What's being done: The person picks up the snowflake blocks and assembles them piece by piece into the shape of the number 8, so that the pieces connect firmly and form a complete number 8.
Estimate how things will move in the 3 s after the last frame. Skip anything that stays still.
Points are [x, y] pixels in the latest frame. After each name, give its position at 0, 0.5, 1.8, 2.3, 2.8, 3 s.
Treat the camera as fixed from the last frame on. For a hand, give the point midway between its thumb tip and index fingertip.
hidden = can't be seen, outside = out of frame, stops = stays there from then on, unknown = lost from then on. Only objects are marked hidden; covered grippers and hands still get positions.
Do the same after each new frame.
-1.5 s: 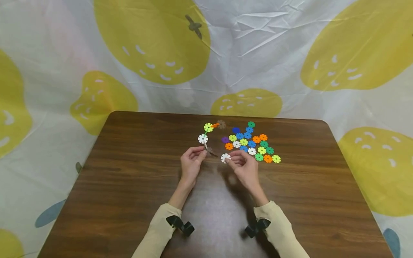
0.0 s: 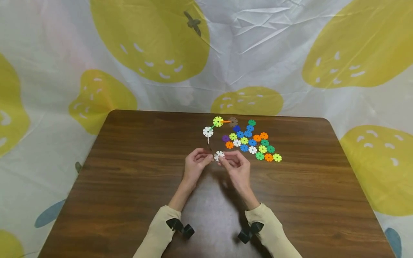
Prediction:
green snowflake block: [260, 156] [260, 156] [260, 156] [261, 162] [258, 164] [243, 159]
right hand: [223, 155] [224, 156] [257, 155] [259, 159] [257, 159] [246, 157]

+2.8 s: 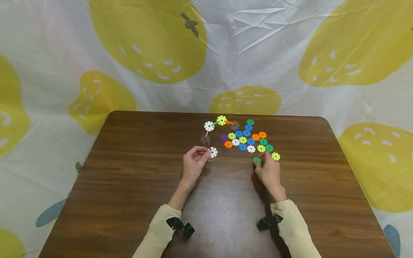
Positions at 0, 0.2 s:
green snowflake block: [257, 161] [242, 157]
right hand: [256, 157] [245, 155]

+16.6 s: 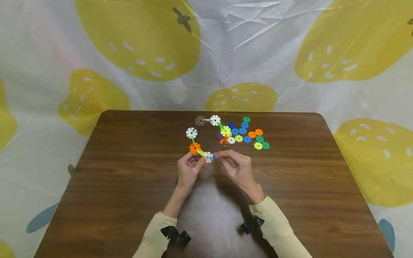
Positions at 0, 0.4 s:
multicolored chain of snowflake blocks: [215, 120] [203, 117]
white snowflake block: [192, 133] [181, 129]
green snowflake block: [194, 140] [183, 137]
orange snowflake block: [195, 148] [185, 144]
yellow snowflake block: [201, 153] [192, 149]
white snowflake block: [208, 157] [199, 152]
blue snowflake block: [214, 157] [208, 151]
left hand: [208, 156] [199, 152]

